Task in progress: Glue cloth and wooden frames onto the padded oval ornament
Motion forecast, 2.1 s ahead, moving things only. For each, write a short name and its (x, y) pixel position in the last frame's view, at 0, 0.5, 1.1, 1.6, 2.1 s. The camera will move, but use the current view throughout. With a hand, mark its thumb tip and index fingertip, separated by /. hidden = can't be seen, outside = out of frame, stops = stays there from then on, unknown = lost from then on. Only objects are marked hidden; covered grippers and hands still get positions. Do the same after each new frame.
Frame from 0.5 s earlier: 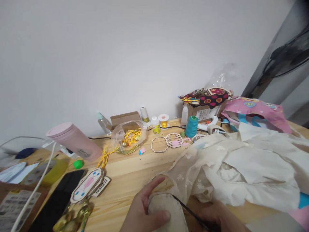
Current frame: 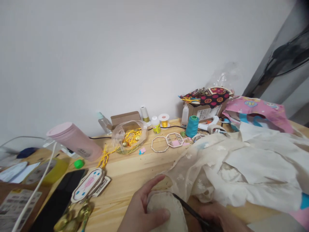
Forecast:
padded oval ornament: (166, 213) (168, 216) (160, 200) (152, 200) (152, 205)
black scissors: hidden (198, 215) (194, 208) (188, 207) hidden
left hand: (171, 213)/(163, 177) (173, 219)/(168, 177) (165, 192)/(157, 168) (156, 189)/(155, 178) (158, 197)/(156, 181)

